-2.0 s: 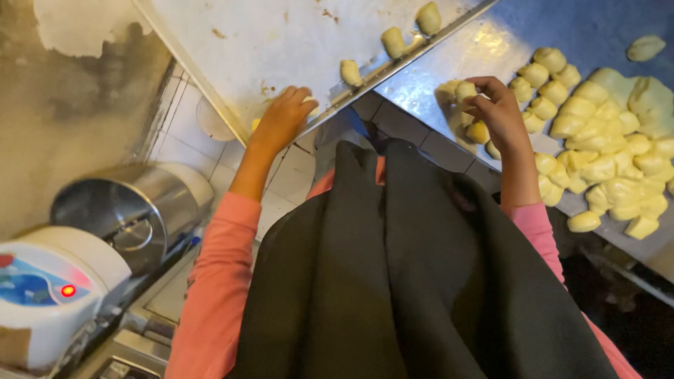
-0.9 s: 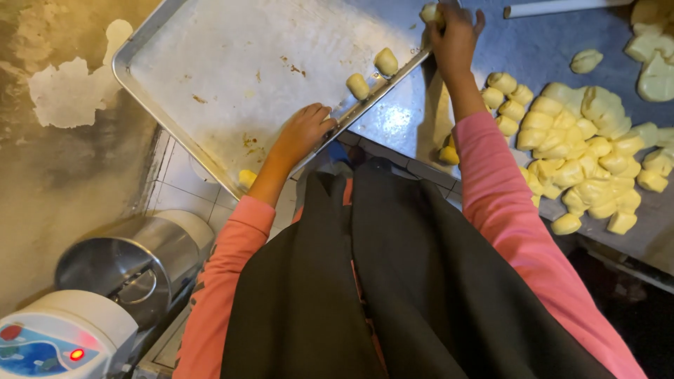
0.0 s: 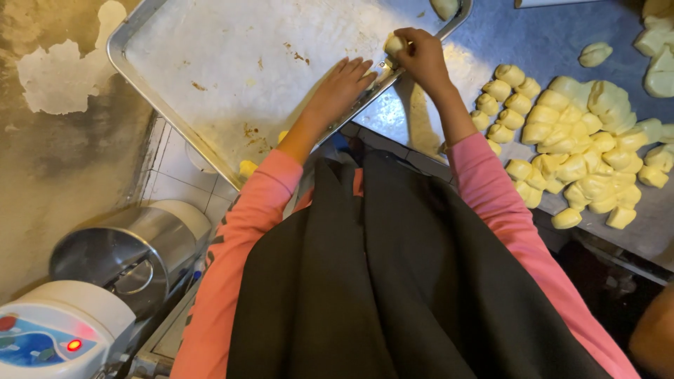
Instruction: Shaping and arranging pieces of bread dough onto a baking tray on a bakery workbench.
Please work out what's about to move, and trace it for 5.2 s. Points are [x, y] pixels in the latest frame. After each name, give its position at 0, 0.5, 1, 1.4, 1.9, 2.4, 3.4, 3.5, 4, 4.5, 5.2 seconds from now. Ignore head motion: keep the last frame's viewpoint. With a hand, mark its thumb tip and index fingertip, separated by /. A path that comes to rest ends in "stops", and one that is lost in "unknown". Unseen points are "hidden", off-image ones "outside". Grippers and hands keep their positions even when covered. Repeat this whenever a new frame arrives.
rolled dough piece: [366, 84] [367, 83] [373, 85] [395, 86] stops
rolled dough piece: [395, 45] [405, 37] [404, 39] [434, 49] stops
rolled dough piece: hidden hidden hidden hidden [495, 130] [483, 132] [181, 117] [177, 116] [184, 115] [171, 101] [216, 134]
rolled dough piece: hidden hidden hidden hidden [505, 153] [494, 140] [310, 90] [287, 86] [246, 83] [242, 83] [242, 90]
left hand: [356, 87]/[375, 71] [359, 89]/[372, 76] [360, 89]/[381, 70] [352, 93]/[382, 73] [470, 156]/[489, 148] [471, 129]/[472, 127] [192, 119]/[202, 109] [187, 113]/[199, 108] [196, 118]/[208, 112] [208, 124]/[214, 111] [223, 136]/[228, 122]
right hand: [398, 50]/[397, 31] [412, 39]/[410, 22] [405, 50]/[406, 28] [414, 63]/[425, 17] [523, 133]/[526, 121] [485, 156]/[501, 135] [314, 89]/[316, 89] [286, 89]/[293, 84] [239, 87]/[253, 82] [238, 86]/[248, 81] [237, 102]/[233, 88]

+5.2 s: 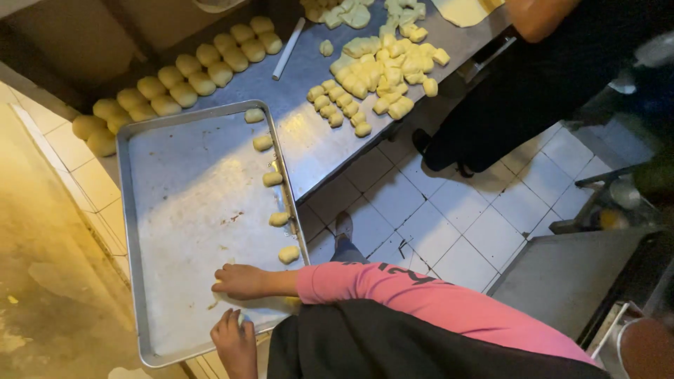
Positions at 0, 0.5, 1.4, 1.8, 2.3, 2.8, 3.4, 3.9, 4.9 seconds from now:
rolled dough piece: [241, 319] [268, 301] [320, 268] stops
rolled dough piece: [220, 286] [230, 269] [303, 240] stops
rolled dough piece: [336, 120] [336, 120] [336, 120] [336, 120] [357, 128] [348, 137] [331, 219] [284, 211] [296, 222]
rolled dough piece: [327, 111] [327, 111] [327, 111] [327, 111] [327, 111] [327, 111] [368, 115] [374, 117] [290, 186]
left hand: [244, 322]/[237, 310] [257, 318]/[244, 299] [412, 163]/[418, 136] [407, 147]/[398, 123] [378, 130]/[376, 110] [357, 126]/[354, 124] [336, 208]/[330, 204] [299, 215]/[290, 201] [299, 232]/[292, 219]
right hand: [226, 294]/[216, 291] [234, 291]/[213, 274] [365, 187]/[357, 171] [441, 151]/[438, 143] [439, 166]/[434, 164] [436, 149]/[431, 148] [369, 117]/[372, 103] [371, 117]/[378, 108] [291, 192]/[288, 179]

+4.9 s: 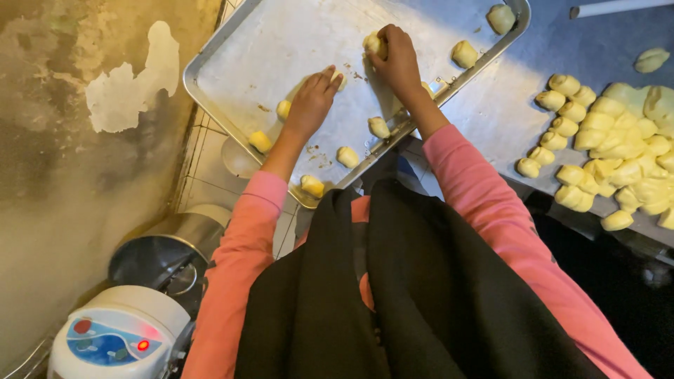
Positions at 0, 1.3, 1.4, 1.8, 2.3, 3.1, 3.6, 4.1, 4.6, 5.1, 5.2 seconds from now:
rolled dough piece: [338, 80] [302, 110] stops
rolled dough piece: [374, 44] [400, 36] [400, 36] [400, 36] [400, 36] [400, 36] [400, 36] [360, 60] [383, 59] stops
rolled dough piece: [550, 100] [550, 100] [550, 100] [502, 60] [449, 14] [384, 40] [398, 34] stops
rolled dough piece: [563, 84] [549, 67] [548, 67] [579, 48] [580, 58] [422, 4] [412, 5] outside outside stops
rolled dough piece: [642, 48] [642, 48] [642, 48] [642, 48] [642, 48] [642, 48] [642, 48] [642, 48] [642, 48] [670, 84] [651, 87]
left hand: [331, 92]/[339, 74] [386, 77]/[396, 47] [438, 82]/[455, 58] [529, 93]/[555, 72] [442, 26]/outside [379, 54]/[400, 22] [384, 72]/[400, 33] [358, 74]/[363, 58] [478, 75]/[492, 43] [627, 93]/[635, 76] [612, 96]/[612, 80]
right hand: [368, 51]/[381, 35] [551, 77]/[553, 59] [550, 73]/[552, 60] [586, 54]/[590, 47] [590, 65]/[594, 56] [432, 8]/outside [426, 10]/[436, 5] [447, 12]/outside [659, 116]/[659, 106] [649, 174]/[650, 167] [635, 176]/[636, 168]

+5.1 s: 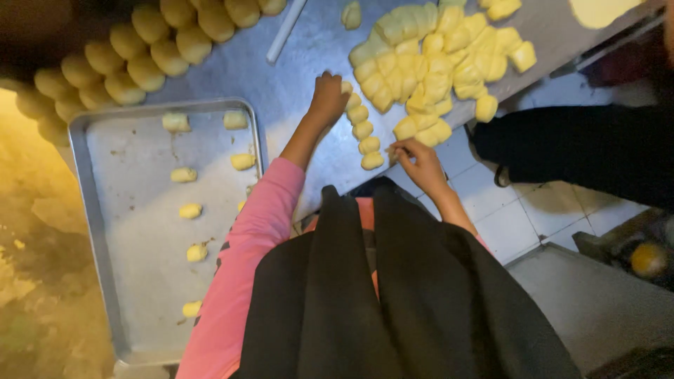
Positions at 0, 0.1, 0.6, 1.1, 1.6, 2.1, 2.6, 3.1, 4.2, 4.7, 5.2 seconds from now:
rolled dough piece: [344, 88] [341, 95] [290, 135] [256, 239] [231, 299] [273, 323] [246, 331] [141, 315] [179, 327] [168, 320] [115, 307]
rolled dough piece: [353, 101] [353, 101] [342, 110] [332, 118] [280, 188] [333, 258] [350, 302] hidden [263, 312] [258, 310] [261, 315]
left hand: [347, 94]/[341, 80] [345, 101]/[335, 91] [286, 133]/[284, 133] [243, 241]/[248, 237] [214, 302]/[223, 295] [265, 341]/[272, 322] [225, 342]/[241, 331] [112, 324]/[129, 317] [156, 330]/[173, 326] [141, 329]/[159, 319] [85, 315]/[103, 310]
right hand: [397, 150]/[393, 144] [394, 154]/[391, 148] [340, 141]/[335, 118] [325, 129]/[322, 114] [260, 203]/[258, 205] [330, 282]/[320, 283] [337, 337]/[340, 314] [280, 297]/[274, 294] [246, 319]/[246, 321] [246, 318]/[240, 318] [251, 322]/[246, 319]

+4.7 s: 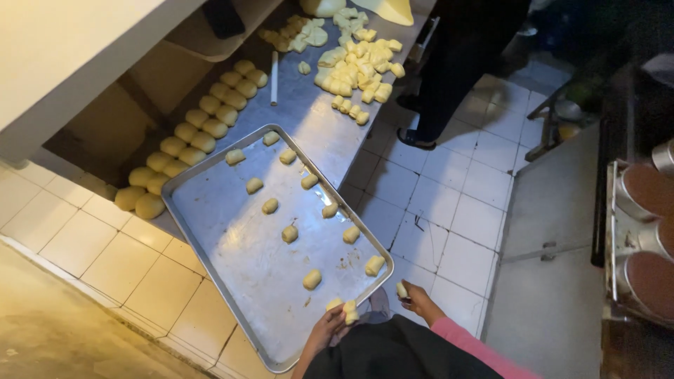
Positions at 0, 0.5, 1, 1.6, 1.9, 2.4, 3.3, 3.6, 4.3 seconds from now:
rolled dough piece: [351, 312] [311, 310] [255, 228] [304, 307] [323, 313] [324, 311] [369, 305] stops
rolled dough piece: [401, 290] [406, 296] [432, 156] [331, 255] [328, 271] [310, 279] [294, 293] [327, 277] [327, 277]
left hand: [342, 313]/[346, 306] [300, 310]/[307, 305] [235, 239]/[219, 205] [297, 310]/[295, 301] [315, 316]/[316, 311] [315, 317]/[314, 313] [317, 315]/[304, 301] [315, 303]/[305, 291] [400, 185]/[401, 168]
right hand: [402, 278]/[397, 287] [407, 284]/[401, 290] [435, 147]/[427, 138] [324, 253]/[325, 252] [321, 266]/[322, 269] [316, 286]/[306, 275] [305, 297]/[288, 279] [349, 241]/[339, 224] [397, 107]/[394, 86]

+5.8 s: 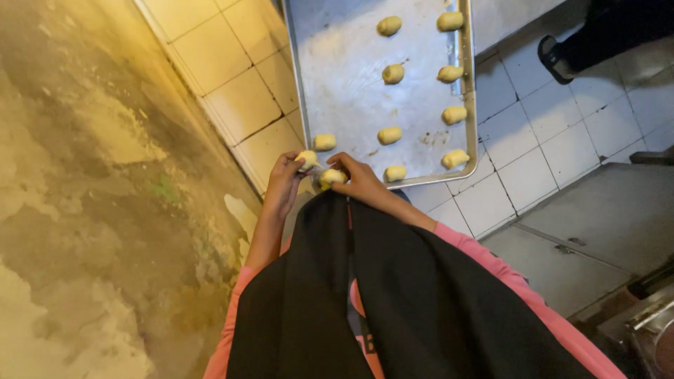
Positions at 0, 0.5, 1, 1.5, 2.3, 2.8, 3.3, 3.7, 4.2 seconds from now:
metal baking tray: [381, 89] [381, 89] [381, 89] [381, 89] [381, 89] [381, 89] [377, 112] [387, 103] [378, 87]
rolled dough piece: [333, 178] [337, 132] [328, 114] [325, 108] [292, 18] stops
rolled dough piece: [306, 160] [275, 191] [275, 214] [293, 172] [306, 29] [328, 45] [328, 51] [326, 59] [308, 72]
left hand: [299, 157]/[301, 151] [263, 190]/[274, 182] [262, 215]/[275, 210] [277, 172]/[295, 170] [311, 32]/[309, 25] [327, 53]/[330, 39] [325, 51]/[330, 44] [324, 55]/[325, 51] [301, 76]/[311, 67]
right hand: [333, 186]/[330, 162] [338, 127]/[340, 117] [337, 104]/[339, 90] [331, 110]/[329, 80] [259, 147]/[258, 141] [302, 149]/[304, 143] [372, 207]/[374, 206] [400, 206]/[400, 204] [414, 193]/[417, 194]

